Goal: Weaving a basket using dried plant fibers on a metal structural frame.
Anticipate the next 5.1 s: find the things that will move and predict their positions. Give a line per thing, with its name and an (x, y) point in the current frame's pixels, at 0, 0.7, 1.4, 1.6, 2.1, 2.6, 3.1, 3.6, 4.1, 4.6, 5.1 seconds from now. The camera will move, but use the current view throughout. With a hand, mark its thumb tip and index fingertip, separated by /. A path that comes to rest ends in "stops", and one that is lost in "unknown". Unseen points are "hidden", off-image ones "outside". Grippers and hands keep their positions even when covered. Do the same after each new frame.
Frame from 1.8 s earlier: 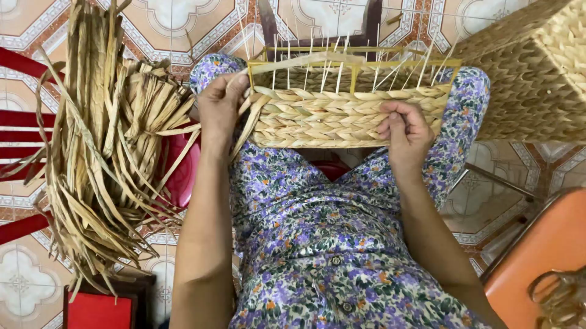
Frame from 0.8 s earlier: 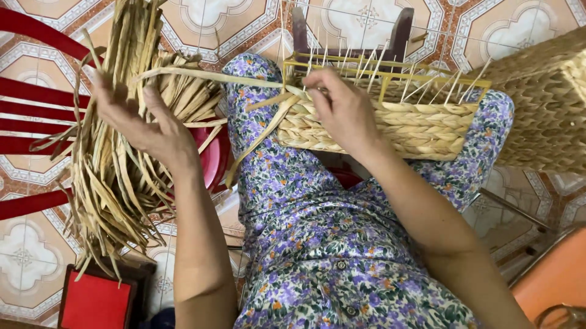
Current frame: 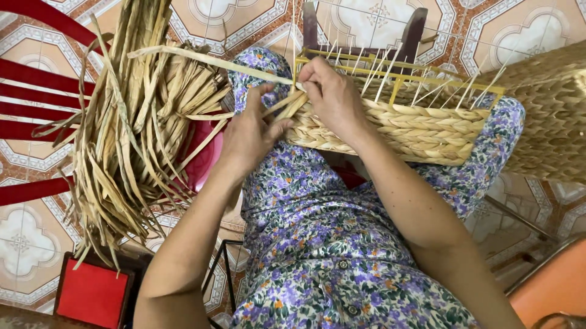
woven basket with yellow metal frame: (394, 117) (391, 117) (397, 113) (401, 110) (385, 132) (422, 148) (419, 143) (414, 142) (419, 141) (413, 141) (419, 143)
long dried fiber strand: (215, 61) (217, 63) (194, 78) (196, 87) (372, 169) (423, 216) (461, 174) (412, 189) (406, 186) (411, 193) (441, 235)
left hand: (291, 122)/(270, 88) (280, 111)/(285, 94) (277, 77)/(280, 68) (289, 88)/(284, 83) (301, 53)/(313, 34) (382, 131)/(376, 83) (443, 184)/(432, 172) (467, 161)/(475, 148) (412, 191)/(435, 179) (412, 178)/(421, 166) (407, 178)/(403, 167)
right hand: (305, 83)/(306, 80) (304, 84)/(304, 77) (294, 83)/(300, 75) (292, 84)/(301, 80) (488, 138)/(506, 135) (483, 170)/(480, 155) (493, 186)/(508, 163) (483, 171)/(492, 160) (484, 169)/(494, 158) (487, 162)/(497, 150) (503, 180)/(492, 175)

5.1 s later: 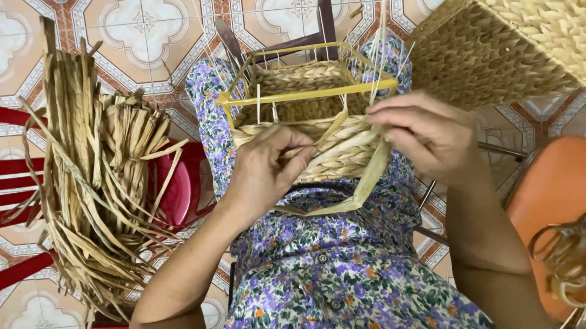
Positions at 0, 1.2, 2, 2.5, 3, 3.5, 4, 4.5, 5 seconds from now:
long dried fiber strand: (362, 192) (374, 127) (341, 164) (315, 148) (231, 202) (223, 211) (222, 217) (211, 209) (296, 96)
left hand: (310, 150)/(303, 141) (361, 139)/(360, 122) (368, 122)/(377, 104) (362, 118)/(375, 85) (358, 129)/(352, 113) (357, 128)/(344, 117) (359, 156)/(348, 135) (347, 133)/(352, 121) (279, 109)/(258, 87)
right hand: (396, 120)/(383, 120) (381, 119)/(384, 104) (381, 116)/(387, 99) (372, 95)/(370, 88) (370, 111)/(360, 106) (368, 102)/(373, 101) (367, 103)/(370, 101) (397, 98)/(392, 89) (348, 116)/(353, 108)

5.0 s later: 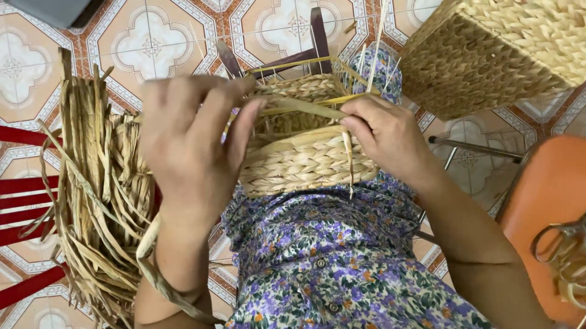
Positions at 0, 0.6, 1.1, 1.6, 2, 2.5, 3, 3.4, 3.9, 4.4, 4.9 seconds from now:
long dried fiber strand: (288, 104) (290, 55) (433, 80) (417, 75) (336, 188) (346, 166) (341, 142) (309, 114) (303, 135) (283, 139) (280, 137)
left hand: (269, 116)/(249, 96) (338, 173)/(335, 160) (351, 112)/(348, 96) (359, 125)/(352, 99) (353, 125)/(350, 116) (352, 124)/(353, 111) (339, 128)/(339, 111) (307, 127)/(292, 113) (285, 155)/(266, 158) (252, 154)/(234, 160) (248, 149)/(237, 158)
right hand: (340, 121)/(344, 113) (350, 116)/(352, 105) (357, 128)/(351, 118) (497, 3)/(476, 13) (361, 97)/(342, 90) (350, 97)/(339, 99) (340, 109)/(333, 117) (309, 108)/(306, 115) (463, 7)/(458, 8) (341, 121)/(344, 118) (345, 133)/(344, 125)

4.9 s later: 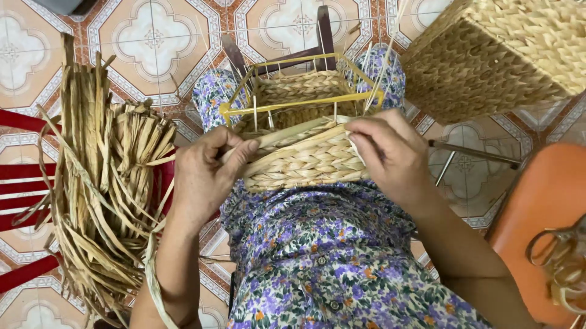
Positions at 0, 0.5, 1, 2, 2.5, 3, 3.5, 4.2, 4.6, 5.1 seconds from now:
long dried fiber strand: (284, 135) (283, 136) (276, 132) (283, 149) (429, 144) (438, 112) (437, 114) (444, 116) (445, 126) (419, 192)
left hand: (254, 146)/(241, 154) (252, 148)/(243, 157) (244, 137)/(236, 151) (255, 161)/(246, 178) (392, 191)/(376, 174) (340, 147)/(333, 150) (321, 125)/(310, 126) (319, 137)/(318, 127) (316, 123)/(311, 114) (322, 122)/(328, 103)
right hand: (351, 133)/(351, 125) (355, 112)/(360, 112) (313, 151)/(310, 133) (405, 108)/(403, 106) (386, 140)/(380, 132) (412, 118)/(413, 118) (407, 122)/(410, 121) (383, 120)/(387, 122) (417, 128)/(421, 135) (377, 195)/(380, 194)

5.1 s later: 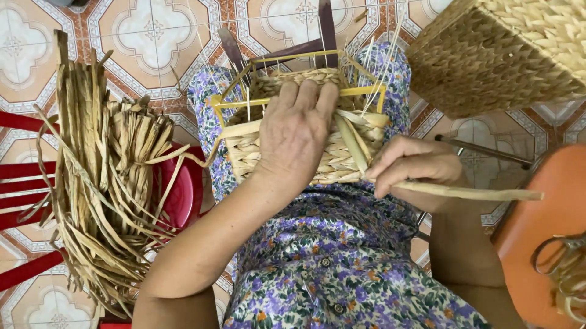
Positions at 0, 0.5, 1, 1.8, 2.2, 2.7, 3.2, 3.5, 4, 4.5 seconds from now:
long dried fiber strand: (421, 187) (450, 160) (453, 156) (451, 150) (443, 168) (431, 181) (432, 180) (432, 182) (444, 168) (440, 173)
left hand: (322, 114)/(328, 95) (318, 115)/(325, 102) (326, 124)/(332, 94) (354, 109)/(346, 110) (351, 127)/(348, 118) (350, 122)/(331, 128) (347, 128)/(331, 130) (338, 127)/(345, 118) (329, 119)/(337, 105) (335, 131)/(345, 116)
right hand: (378, 190)/(381, 189) (428, 62)/(416, 51) (328, 95)/(317, 92) (353, 88)/(347, 86) (395, 36)/(388, 30) (382, 112)/(366, 101) (449, 78)/(478, 69) (369, 115)/(368, 106) (423, 106)/(422, 104) (425, 142)/(424, 127)

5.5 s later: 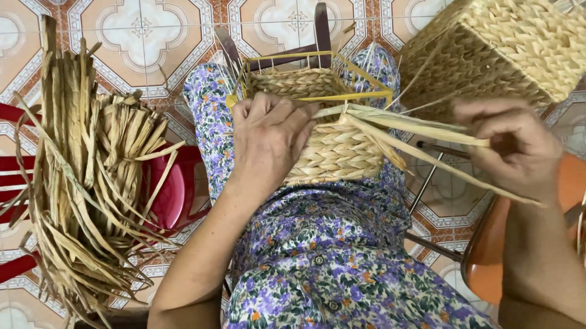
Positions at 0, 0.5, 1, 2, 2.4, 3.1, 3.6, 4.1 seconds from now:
long dried fiber strand: (440, 164) (440, 164) (440, 164) (466, 139) (451, 160) (454, 129) (446, 128) (429, 154)
left hand: (312, 125)/(314, 107) (316, 127)/(318, 106) (326, 123)/(328, 113) (373, 134)/(371, 124) (359, 120)/(356, 110) (379, 125)/(384, 119) (372, 107)/(376, 103) (386, 131)/(384, 119)
right hand: (458, 136)/(471, 130) (479, 156)/(481, 149) (556, 160)/(557, 152) (396, 131)/(398, 124) (376, 122)/(373, 108) (391, 129)/(405, 107) (374, 170)/(390, 155) (429, 99)/(438, 93)

